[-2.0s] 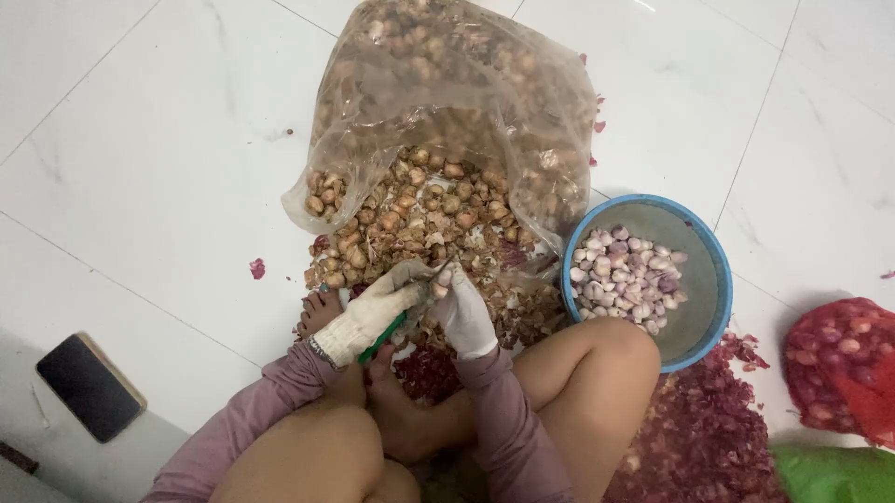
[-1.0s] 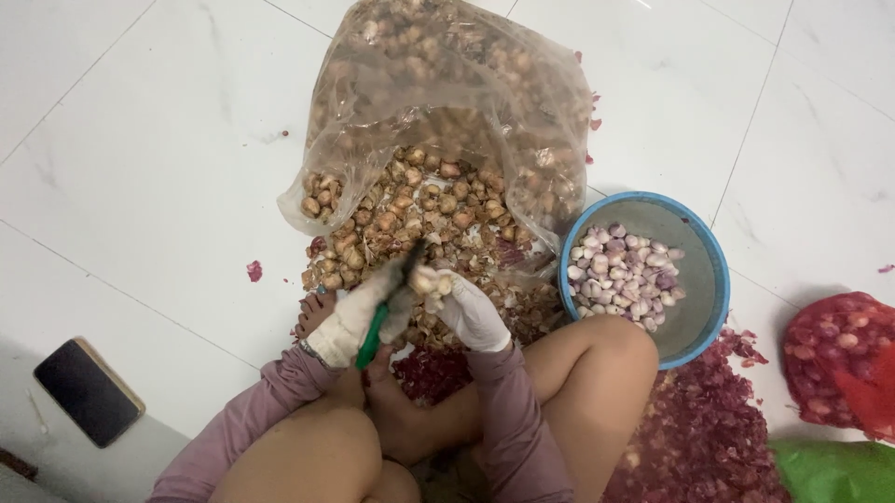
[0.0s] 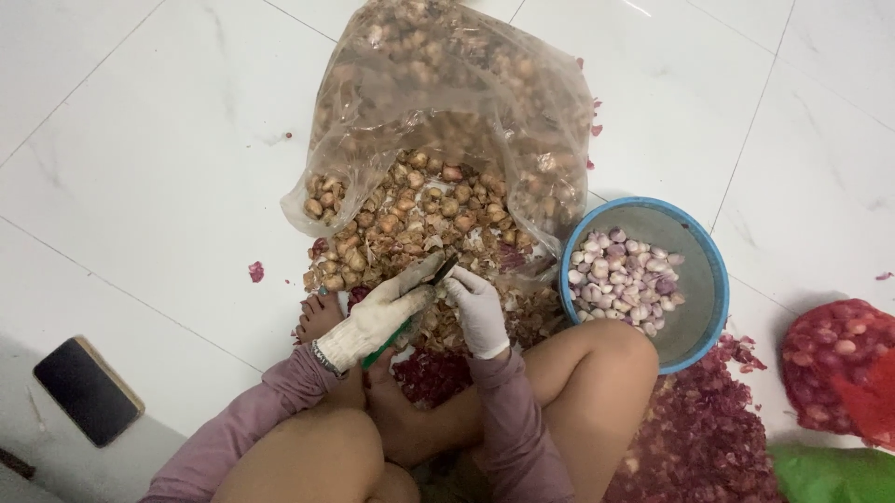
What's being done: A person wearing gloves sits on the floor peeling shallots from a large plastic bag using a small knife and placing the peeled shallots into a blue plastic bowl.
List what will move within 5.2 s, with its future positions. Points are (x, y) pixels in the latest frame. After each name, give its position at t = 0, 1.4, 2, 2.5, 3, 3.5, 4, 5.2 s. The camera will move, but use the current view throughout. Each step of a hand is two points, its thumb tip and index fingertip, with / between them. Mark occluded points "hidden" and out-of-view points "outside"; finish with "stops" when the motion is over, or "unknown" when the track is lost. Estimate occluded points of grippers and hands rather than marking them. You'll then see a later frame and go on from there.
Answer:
small pale shallot: (447, 277) (439, 269) (433, 275) (446, 280) (433, 288) (432, 278) (440, 274) (438, 281)
left hand: (430, 293)/(438, 263) (412, 273)/(423, 257) (400, 270)/(416, 255) (425, 302)/(426, 272) (416, 279)/(417, 271) (418, 281)/(423, 275) (423, 279)/(424, 249) (409, 283)/(419, 265)
right hand: (446, 278)/(441, 275) (435, 267)/(429, 260) (451, 265)/(440, 253) (450, 275)/(452, 274) (441, 280)/(432, 282) (432, 285)/(431, 272) (446, 273)/(444, 256) (446, 277)/(439, 261)

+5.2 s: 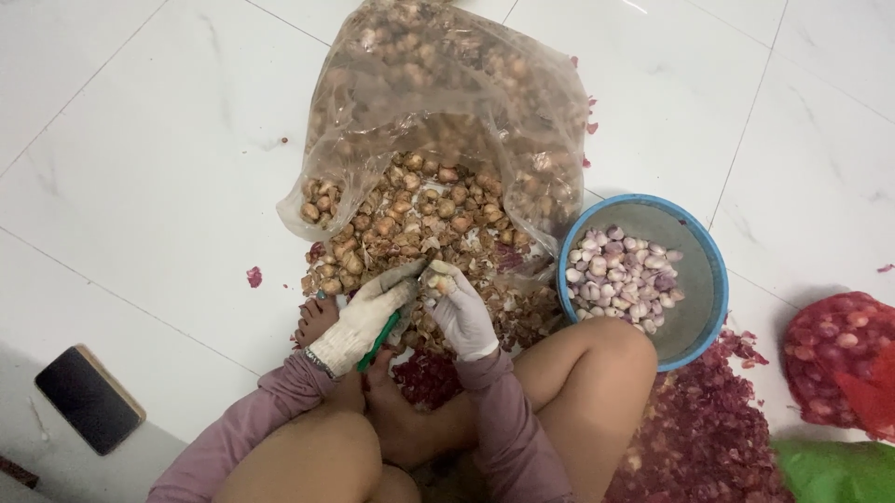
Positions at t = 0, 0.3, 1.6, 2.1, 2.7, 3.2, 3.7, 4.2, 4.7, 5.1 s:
left hand: (408, 284)/(418, 266) (427, 294)/(434, 267) (424, 288)/(428, 265) (419, 288)/(425, 265) (404, 277)/(406, 252) (408, 278)/(407, 255) (408, 275)/(407, 256) (403, 270)/(404, 254) (407, 273)/(406, 257) (406, 275)/(409, 259)
right hand: (445, 278)/(438, 262) (446, 275)/(446, 264) (439, 284)/(438, 254) (441, 279)/(437, 260) (523, 276)/(537, 228) (448, 294)/(453, 291) (441, 282)/(446, 256) (470, 277)/(467, 267) (432, 296)/(429, 284) (479, 292)/(482, 276)

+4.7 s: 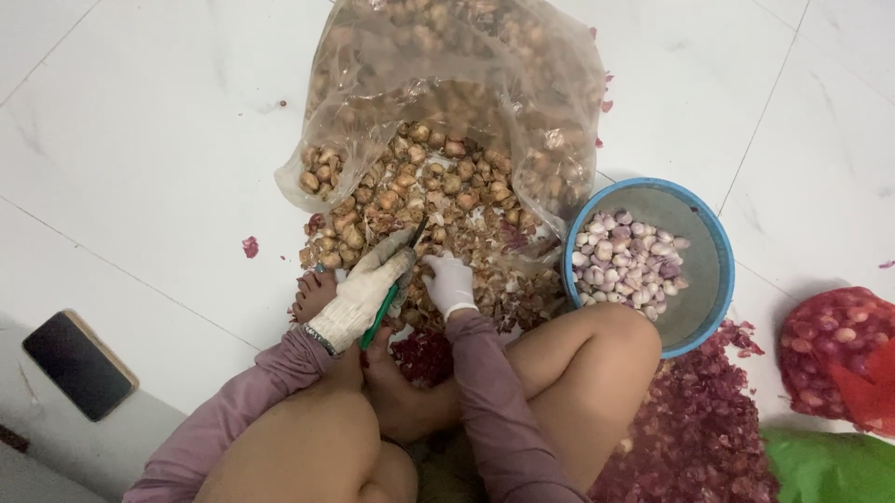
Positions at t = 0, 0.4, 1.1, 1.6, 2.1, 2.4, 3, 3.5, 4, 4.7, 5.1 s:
small knife with green handle: (396, 282) (395, 285) (413, 303) (412, 298) (412, 297) (401, 288) (421, 294) (450, 273) (443, 261) (404, 267) (435, 290)
reddish-brown shallot: hidden hidden (445, 260) (445, 253) (442, 248) (448, 249) (460, 250) (498, 237) (482, 247) (477, 249) (477, 242)
left hand: (405, 251)/(404, 234) (404, 253)/(408, 236) (443, 287)/(439, 250) (436, 282)/(436, 243) (436, 278)/(431, 235) (412, 271)/(417, 229) (436, 291)/(443, 237) (486, 268)/(482, 219) (473, 251)/(466, 231) (426, 241)/(410, 189) (470, 272)/(469, 233)
right hand: (429, 275)/(426, 262) (477, 271)/(481, 255) (442, 269)/(447, 248) (448, 257)/(446, 237) (451, 254)/(450, 247) (456, 251)/(450, 224) (464, 259)/(462, 232) (498, 246)/(502, 242) (483, 252)/(484, 242) (483, 252)/(474, 232) (485, 253)/(482, 228)

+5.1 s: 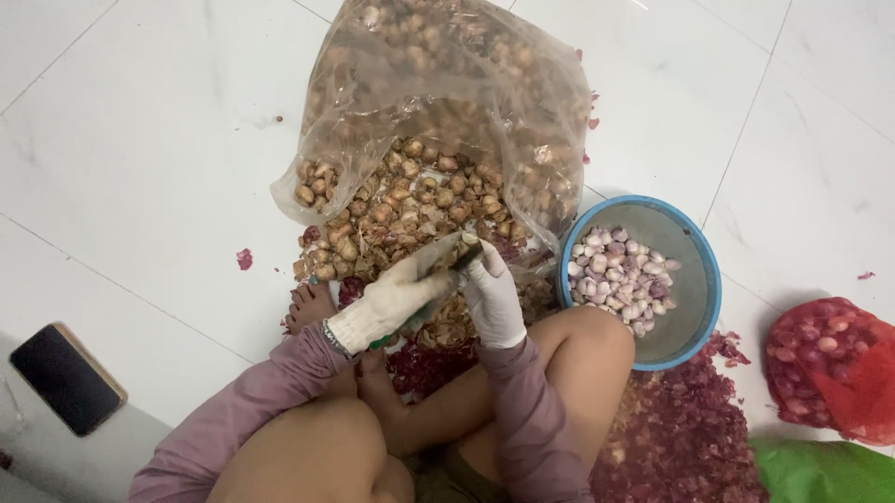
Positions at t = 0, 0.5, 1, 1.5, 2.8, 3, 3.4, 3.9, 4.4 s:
small knife with green handle: (427, 296) (427, 289) (406, 288) (405, 284) (405, 281) (406, 282) (398, 293) (414, 295) (387, 278)
reddish-brown shallot: (467, 250) (470, 253) (450, 260) (448, 258) (445, 263) (443, 260) (446, 252) (457, 259) (454, 254)
left hand: (459, 278)/(459, 241) (470, 282)/(464, 237) (420, 251)/(433, 257) (417, 245)/(427, 246) (429, 258)/(427, 227) (431, 259)/(430, 227) (428, 281)/(417, 214) (443, 282)/(441, 250) (402, 233)/(390, 214)
right hand: (475, 260)/(472, 236) (472, 258)/(471, 245) (457, 259)/(444, 241) (456, 258)/(444, 240) (453, 266)/(442, 240) (448, 266)/(444, 245) (455, 258)/(451, 243) (456, 260)/(456, 253) (459, 264)/(456, 235)

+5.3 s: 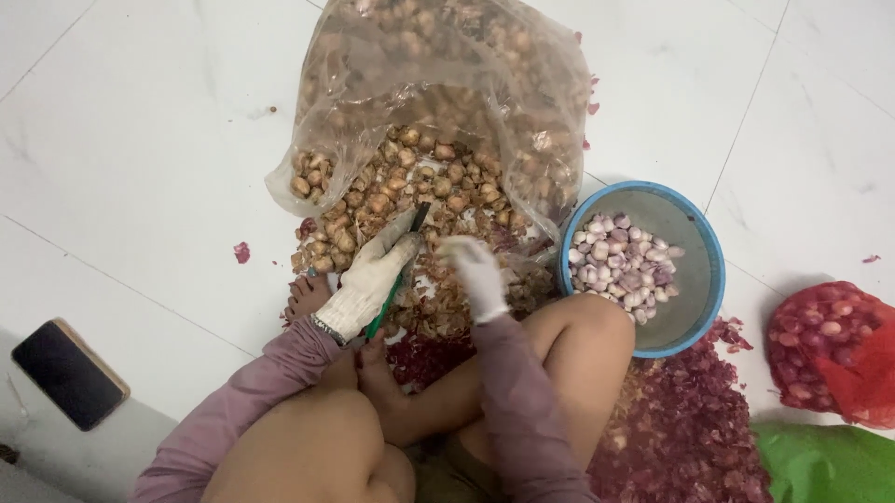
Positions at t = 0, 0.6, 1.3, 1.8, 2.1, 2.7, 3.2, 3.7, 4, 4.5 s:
small knife with green handle: (399, 272) (395, 271) (412, 289) (411, 287) (405, 286) (411, 284) (410, 292) (405, 282) stops
tan shallot: hidden (428, 257) (450, 242) (448, 250) (449, 253) (448, 250) stops
left hand: (414, 236)/(410, 211) (408, 245)/(405, 213) (445, 269)/(438, 230) (438, 261)/(430, 240) (422, 257)/(425, 256) (427, 261)/(435, 248) (431, 283)/(428, 226) (424, 244)/(424, 235) (430, 255)/(428, 239) (426, 255)/(426, 244)
right hand: (450, 251)/(440, 240) (416, 262)/(421, 247) (455, 246)/(456, 234) (451, 258)/(449, 251) (441, 261)/(449, 254) (439, 254)/(432, 234) (446, 249)/(439, 222) (430, 254)/(435, 250) stops

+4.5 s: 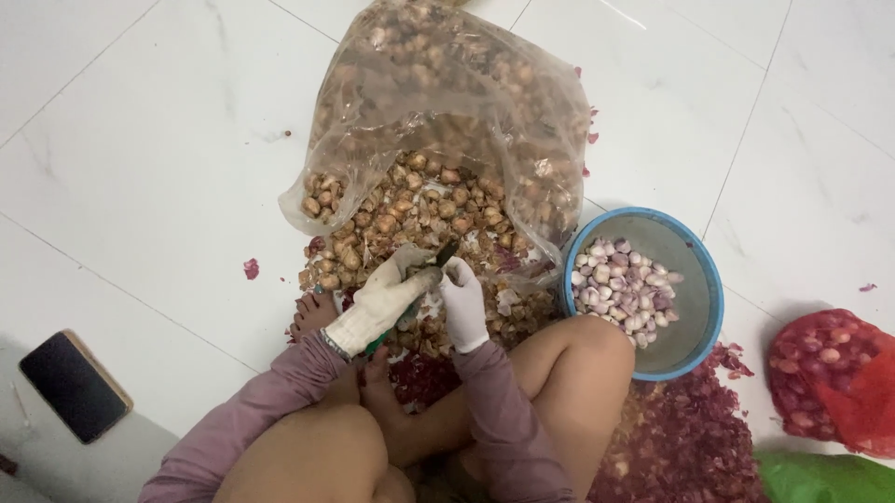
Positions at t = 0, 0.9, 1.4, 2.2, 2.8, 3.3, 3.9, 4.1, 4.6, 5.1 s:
small knife with green handle: (415, 295) (401, 302) (408, 296) (403, 293) (401, 302) (391, 291) (409, 300) (401, 296) (400, 302) (409, 304)
left hand: (433, 271)/(432, 260) (439, 274)/(427, 227) (450, 281)/(432, 269) (438, 279)/(434, 250) (418, 267)/(427, 255) (396, 258)/(404, 245) (438, 284)/(440, 249) (427, 270)/(424, 232) (421, 286)/(422, 229) (435, 281)/(439, 254)
right hand: (440, 269)/(436, 264) (449, 260)/(452, 251) (442, 274)/(438, 251) (437, 267)/(428, 253) (431, 271)/(430, 263) (423, 284)/(424, 260) (455, 265)/(454, 259) (453, 268)/(453, 242) (459, 264)/(452, 241) (451, 268)/(450, 250)

